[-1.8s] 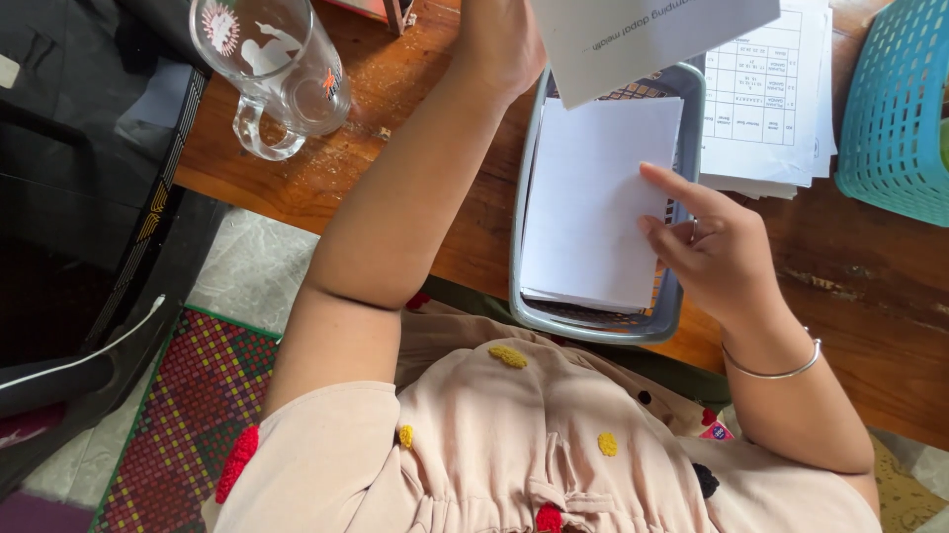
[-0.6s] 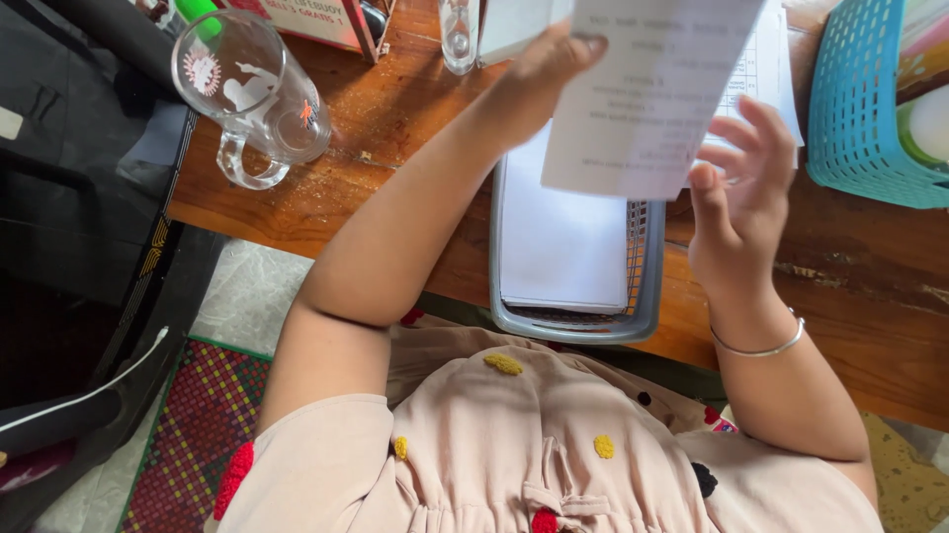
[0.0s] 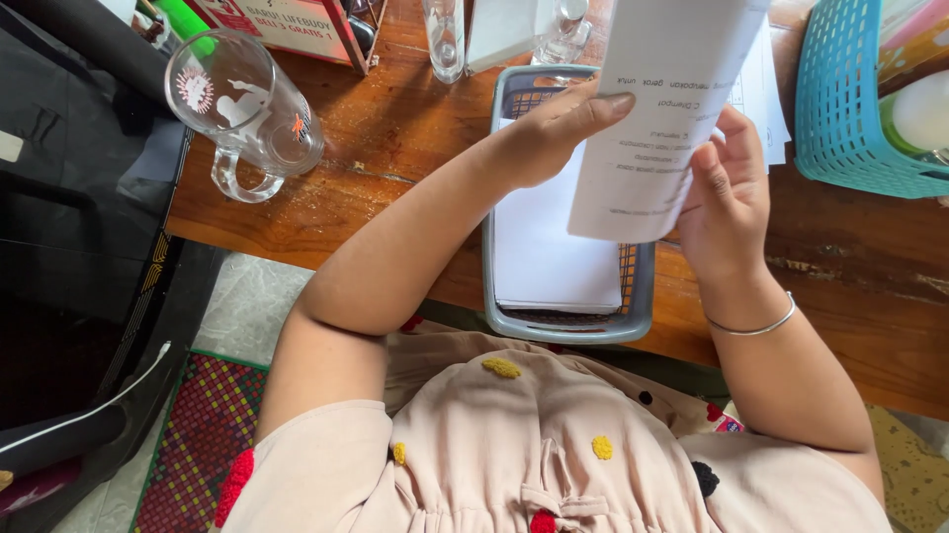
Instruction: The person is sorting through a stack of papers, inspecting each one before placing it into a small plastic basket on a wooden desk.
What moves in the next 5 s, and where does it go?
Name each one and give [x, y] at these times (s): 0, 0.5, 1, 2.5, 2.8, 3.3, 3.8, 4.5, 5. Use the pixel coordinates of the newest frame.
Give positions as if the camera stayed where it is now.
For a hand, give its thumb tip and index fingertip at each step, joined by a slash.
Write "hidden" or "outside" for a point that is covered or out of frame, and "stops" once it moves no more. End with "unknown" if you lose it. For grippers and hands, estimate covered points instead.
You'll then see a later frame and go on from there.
white printed text sheets: [661, 111] [703, 101] [704, 104] [685, 128] [689, 125] [691, 122] [688, 123] stops
left hand: [625, 102]/[679, 98] [631, 93]/[676, 77] [635, 98]/[669, 85] [649, 138]/[670, 122] [647, 136]/[676, 116] [641, 132]/[679, 107] [638, 127]/[680, 111] [638, 116]/[677, 103] [622, 78]/[662, 104]
right hand: [707, 153]/[695, 104] [737, 130]/[731, 120] [734, 132]/[732, 112] [713, 130]/[682, 135] [729, 130]/[703, 120] [735, 130]/[715, 121] [731, 129]/[705, 119] [730, 128]/[700, 121] [729, 126]/[697, 130]

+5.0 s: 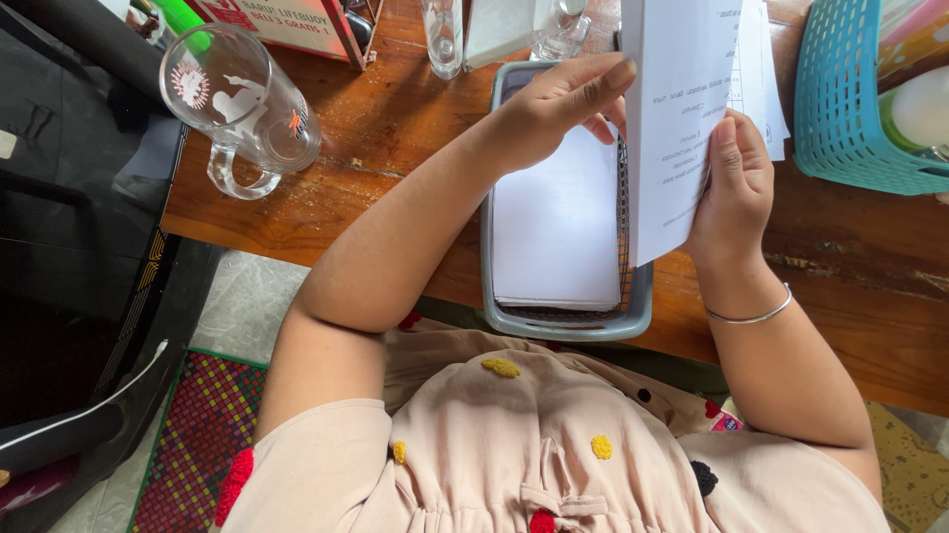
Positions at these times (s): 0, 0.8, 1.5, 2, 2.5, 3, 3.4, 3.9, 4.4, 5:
white printed text sheets: [682, 118] [662, 107] [666, 75] [697, 88] [609, 141] [566, 203] [557, 210] stops
left hand: [623, 73]/[662, 100] [618, 67]/[639, 52] [603, 35]/[609, 47] [626, 44]/outside [583, 68]/[620, 32] [588, 97]/[584, 93] [577, 117]/[577, 117] [582, 118]/[570, 106] [589, 125]/[577, 108] [586, 128]/[576, 110]
right hand: [729, 123]/[697, 126] [720, 140]/[768, 82] [689, 178]/[658, 120] [735, 147]/[755, 101] [679, 152]/[688, 104] [623, 201]/[619, 153] [612, 200]/[608, 165] [648, 176]/[628, 172] [642, 194]/[633, 187] [639, 189]/[625, 180]

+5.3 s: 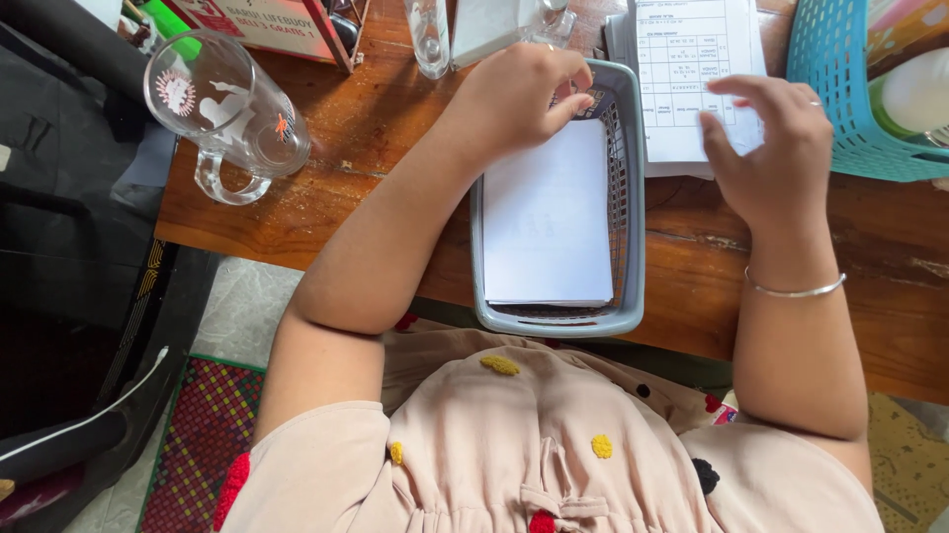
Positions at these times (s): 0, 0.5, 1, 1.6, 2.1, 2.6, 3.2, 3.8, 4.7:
white sheet with printed table: [697, 71] [697, 71] [693, 68] [688, 78] [693, 58] [693, 67] [616, 121] [533, 211] [549, 222]
left hand: [587, 102]/[578, 92] [597, 101]/[593, 91] [598, 104]/[593, 97] [599, 107]/[593, 99] [603, 102]/[614, 70] [617, 60]/[627, 43] [594, 46]/[609, 28] [602, 107]/[588, 97] [597, 107]/[578, 109]
right hand: [706, 111]/[713, 92] [644, 147]/[654, 95] [646, 159]/[656, 99] [653, 170]/[668, 106] [737, 97]/[725, 90] [721, 135]/[904, 82] [680, 136]/[696, 92] [599, 208]/[592, 162] [684, 144]/[674, 101]

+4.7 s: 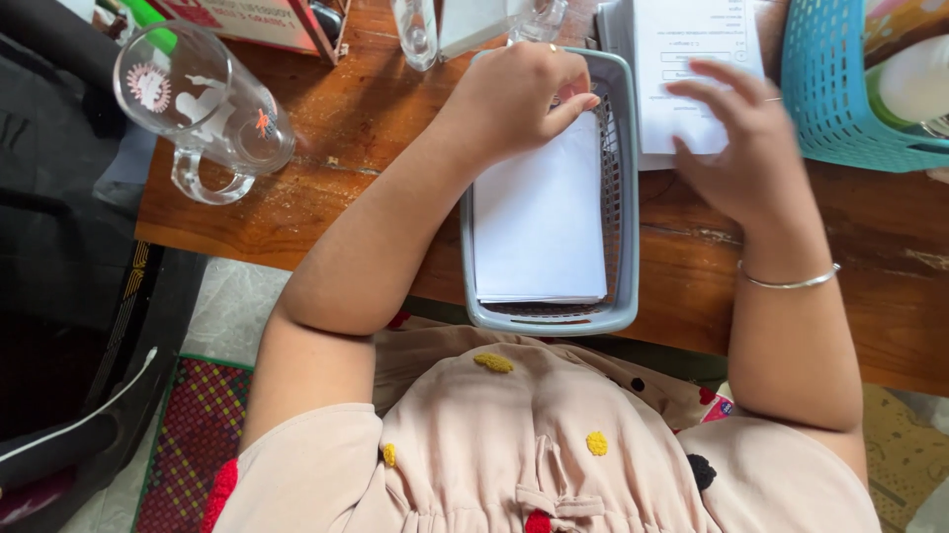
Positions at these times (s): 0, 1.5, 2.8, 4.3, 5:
bunch of white worksheet pages: [697, 71] [780, 31] [686, 36] [690, 37] [755, 48]
left hand: [591, 98]/[572, 100] [601, 78]/[622, 10] [654, 175]/[681, 89] [648, 145]/[656, 92] [647, 117]/[660, 85]
right hand: [681, 135]/[670, 92] [837, 76]/[828, 28] [640, 164]/[654, 104] [662, 163]/[700, 85] [676, 166]/[763, 89]

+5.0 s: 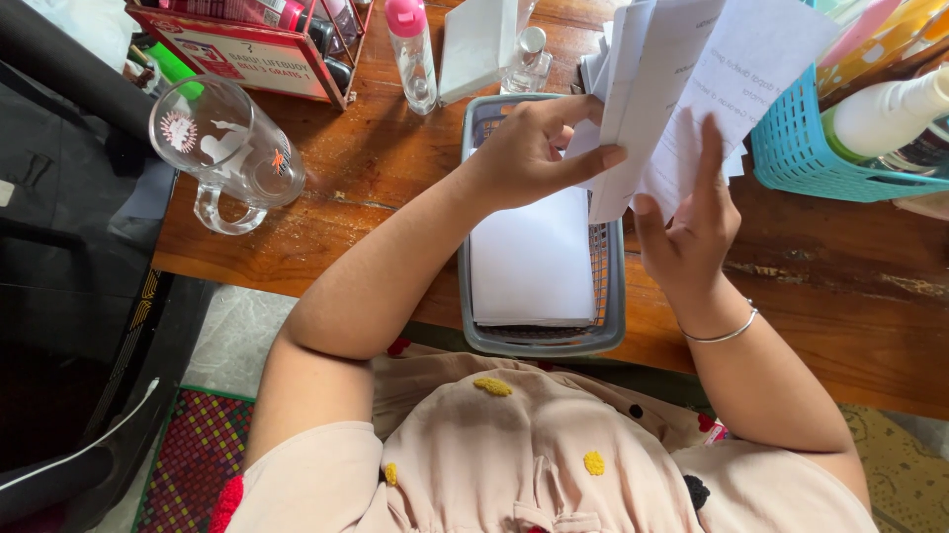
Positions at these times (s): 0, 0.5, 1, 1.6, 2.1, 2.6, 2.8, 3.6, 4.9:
bunch of white worksheet pages: [690, 96] [682, 98] [665, 99] [676, 96] [670, 100] [662, 102] [665, 98] [699, 110] [638, 115]
left hand: [616, 153]/[629, 126] [621, 182]/[623, 143] [621, 186]/[633, 127] [614, 167]/[625, 129] [618, 181]/[628, 135] [617, 189]/[628, 138] [616, 183]/[627, 139] [621, 194]/[623, 154] [606, 228]/[616, 141]
right hand: [647, 196]/[716, 129] [615, 196]/[668, 135] [626, 197]/[648, 141] [660, 193]/[666, 134] [634, 195]/[653, 137] [647, 194]/[646, 143] [652, 191]/[652, 136] [648, 210]/[729, 130] [594, 215]/[627, 156]

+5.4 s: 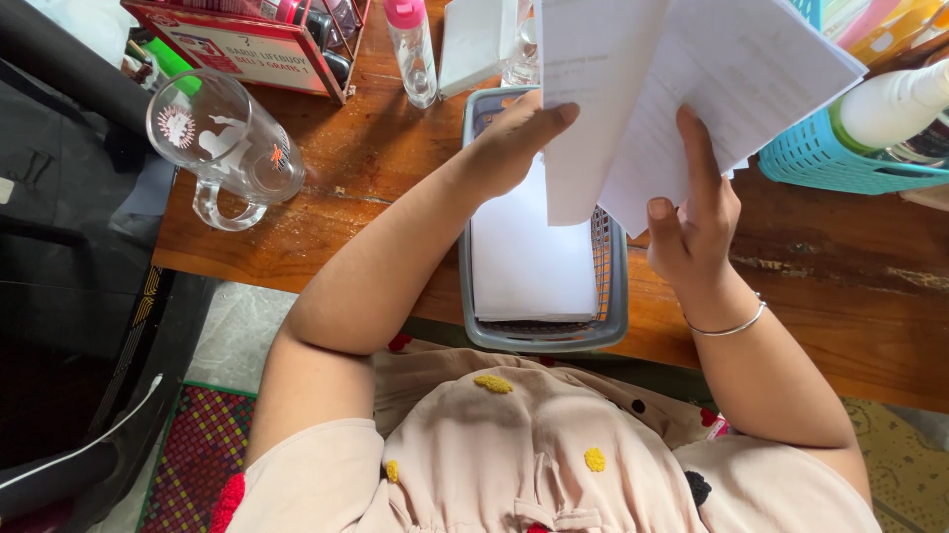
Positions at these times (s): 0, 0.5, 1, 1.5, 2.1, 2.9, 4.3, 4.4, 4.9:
bunch of white worksheet pages: [675, 101] [686, 99] [689, 100] [692, 101] [694, 106] [694, 110] [550, 209] [539, 214] [529, 232]
left hand: [573, 107]/[613, 105] [618, 167]/[644, 130] [616, 180]/[627, 136] [618, 174]/[630, 140] [618, 162]/[639, 135] [611, 174]/[621, 148] [571, 86]/[569, 82] [580, 107]/[570, 103] [587, 129]/[572, 127]
right hand: [663, 206]/[689, 119] [597, 215]/[660, 126] [601, 204]/[657, 126] [606, 202]/[659, 122] [674, 195]/[719, 125] [674, 200]/[729, 125] [583, 229]/[575, 188] [577, 235]/[562, 198] [582, 208]/[583, 167]

